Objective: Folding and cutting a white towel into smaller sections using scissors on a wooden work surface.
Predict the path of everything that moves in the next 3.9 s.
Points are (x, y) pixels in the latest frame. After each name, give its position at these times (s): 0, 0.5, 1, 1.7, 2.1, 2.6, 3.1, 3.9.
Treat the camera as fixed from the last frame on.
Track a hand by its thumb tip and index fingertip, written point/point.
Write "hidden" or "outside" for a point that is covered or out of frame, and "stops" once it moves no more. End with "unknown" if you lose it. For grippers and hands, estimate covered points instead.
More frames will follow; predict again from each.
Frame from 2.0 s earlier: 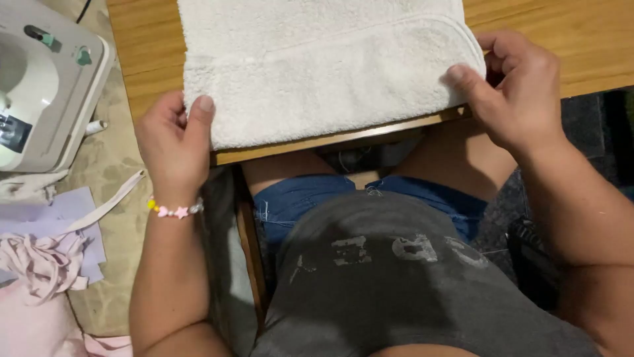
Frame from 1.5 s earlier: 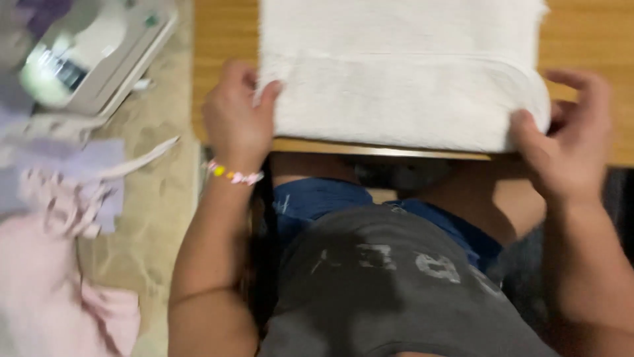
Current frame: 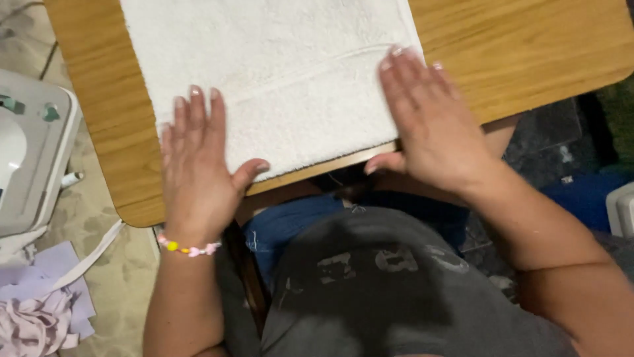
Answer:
white towel: (277, 67) (282, 78) (275, 51) (284, 77) (289, 73) (293, 77) (315, 87) (301, 78)
left hand: (271, 159)/(213, 92) (174, 134)/(173, 103) (168, 118)/(158, 116) (201, 113)/(156, 82) (267, 154)/(199, 90) (250, 153)/(184, 97) (241, 132)/(186, 79) (181, 132)/(171, 142)
right hand: (362, 171)/(381, 65) (388, 63)/(386, 33) (392, 58)/(404, 43) (374, 64)/(376, 32) (357, 154)/(355, 58) (377, 146)/(388, 54) (415, 93)/(409, 22) (421, 47)/(436, 35)

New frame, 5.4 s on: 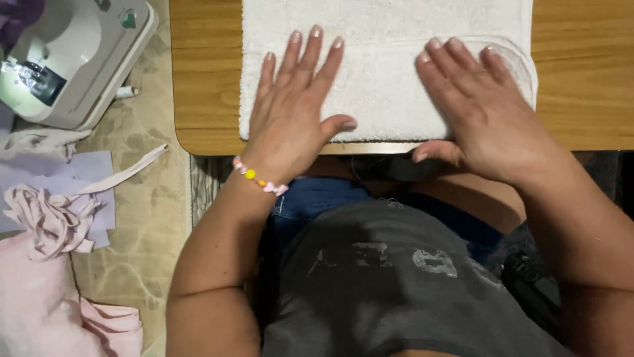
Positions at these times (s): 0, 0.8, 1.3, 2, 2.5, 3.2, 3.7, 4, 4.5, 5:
white towel: (386, 52) (388, 52) (388, 57) (384, 55) (389, 51) (384, 48) (395, 3) outside outside outside
left hand: (358, 122)/(340, 39) (263, 89)/(244, 99) (239, 72)/(235, 77) (255, 67)/(241, 63) (285, 59)/(251, 14) (312, 111)/(268, 24) (361, 110)/(384, 15) (449, 125)/(515, 74) (450, 128)/(526, 70) (531, 67)/(539, 67)
right hand: (415, 160)/(422, 57) (500, 90)/(525, 91) (525, 69)/(544, 74) (508, 55)/(540, 58) (511, 48)/(548, 31) (451, 135)/(511, 27) unknown

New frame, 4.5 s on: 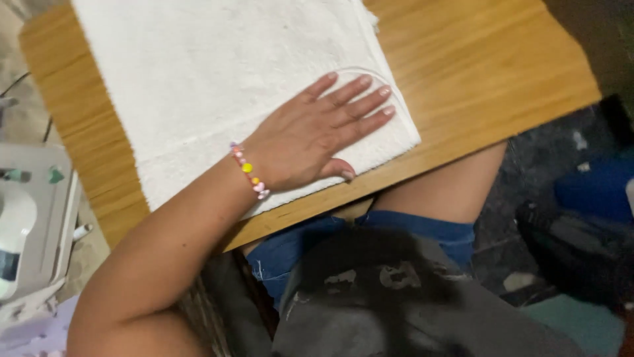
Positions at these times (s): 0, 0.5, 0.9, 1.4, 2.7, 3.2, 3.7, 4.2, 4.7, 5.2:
white towel: (243, 79) (246, 89) (260, 82) (254, 90) (257, 108) (257, 111) (256, 110) (256, 112) (255, 114) (263, 113)
scissors with red and gray handles: hidden (510, 128) (490, 130) (447, 135) (467, 142) (455, 139) (456, 143) (455, 147) (452, 144) (464, 140)
left hand: (356, 179)/(392, 113) (391, 114)/(397, 113) (396, 115)/(396, 129) (404, 125)/(423, 120) (357, 237)/(415, 135) (359, 236)/(415, 136) (358, 233)/(413, 132) (361, 232)/(416, 132) (362, 230)/(415, 131) (374, 229)/(428, 127)
right hand: (504, 42)/(504, 10) (578, 156)/(568, 90) (564, 148)/(539, 93) (526, 136)/(488, 88) (535, 149)/(513, 106) (532, 147)/(492, 91) (525, 150)/(498, 103) (528, 154)/(495, 103) (521, 152)/(480, 108) (530, 139)/(500, 102)

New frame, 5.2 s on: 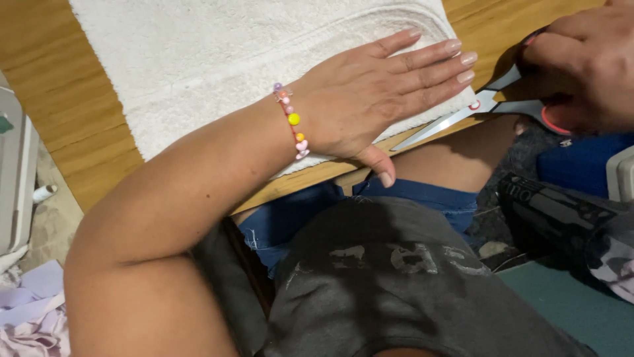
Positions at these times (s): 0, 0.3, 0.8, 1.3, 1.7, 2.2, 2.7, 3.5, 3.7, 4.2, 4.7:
white towel: (272, 55) (307, 53) (309, 51) (312, 49) (314, 50) (316, 54) stops
scissors with red and gray handles: (481, 102) (513, 94) (524, 77) (503, 91) (506, 91) (504, 93) (492, 99) (492, 99) (499, 93) (474, 103) (477, 104)
left hand: (396, 195)/(468, 80) (428, 184)/(505, 73) (379, 192)/(448, 72) (379, 194)/(449, 72) (377, 190)/(449, 72) (377, 186)/(449, 70) (378, 187)/(452, 68) (381, 189)/(451, 67) stops
right hand: (553, 103)/(529, 60) (567, 107)/(567, 58) (589, 99)/(572, 39) (557, 112)/(542, 39) (567, 95)/(549, 49) (565, 94)/(554, 48) (564, 106)/(534, 46) (564, 98)/(542, 51) (571, 102)/(546, 42) (543, 98)/(540, 58) (544, 96)/(551, 73)

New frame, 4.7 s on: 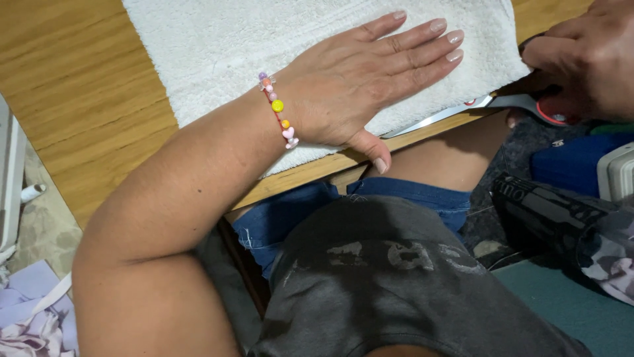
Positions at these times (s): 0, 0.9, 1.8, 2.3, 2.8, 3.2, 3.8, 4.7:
white towel: (325, 52) (324, 53) (319, 74) stops
scissors with red and gray handles: (480, 101) (465, 106) (455, 103) (458, 105) (464, 100) (439, 108) (444, 108) (429, 109)
left hand: (389, 185)/(455, 58) (391, 184)/(456, 57) (323, 205)/(375, 87) (329, 202)/(378, 84) (329, 204)/(376, 82) (328, 206)/(375, 81) (330, 206)/(376, 79) (331, 204)/(375, 75)
right hand: (547, 94)/(555, 70) (535, 107)/(525, 68) (522, 116)/(504, 55) (523, 102)/(506, 70) (531, 110)/(513, 54) (502, 120)/(482, 54) (505, 107)/(486, 67) (492, 121)/(482, 70)

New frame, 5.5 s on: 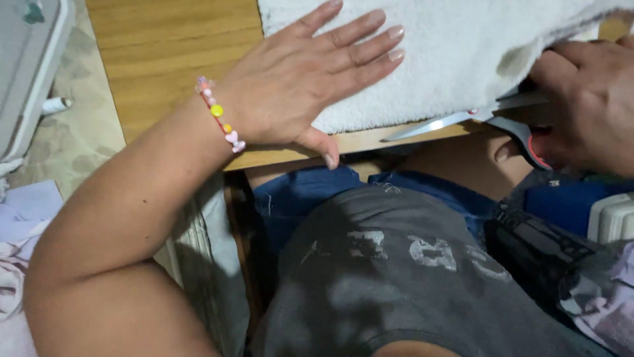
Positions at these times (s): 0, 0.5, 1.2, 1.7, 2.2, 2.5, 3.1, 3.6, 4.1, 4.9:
white towel: (436, 50) (432, 51) (428, 51) (426, 50) (422, 52) (426, 52) (422, 47) (409, 46) (397, 44) (396, 48)
scissors with red and gray handles: (480, 113) (477, 118) (479, 115) (465, 112) (470, 114) (469, 112) (449, 109) (454, 109) (436, 104) (436, 108)
left hand: (341, 181)/(400, 58) (341, 180)/(398, 57) (341, 181)/(397, 54) (343, 179)/(396, 52) (342, 178)/(394, 51) (336, 102)/(364, 21) (332, 97)/(366, 26) (309, 97)/(343, 34) (300, 93)/(336, 42) (302, 93)/(337, 42)
right hand: (543, 145)/(541, 80) (524, 134)/(516, 88) (508, 152)/(531, 69) (518, 142)/(524, 85) (507, 147)/(524, 85) (495, 157)/(526, 81) (484, 136)/(523, 102) (488, 147)/(517, 88) (465, 140)/(498, 81) (460, 147)/(504, 89)

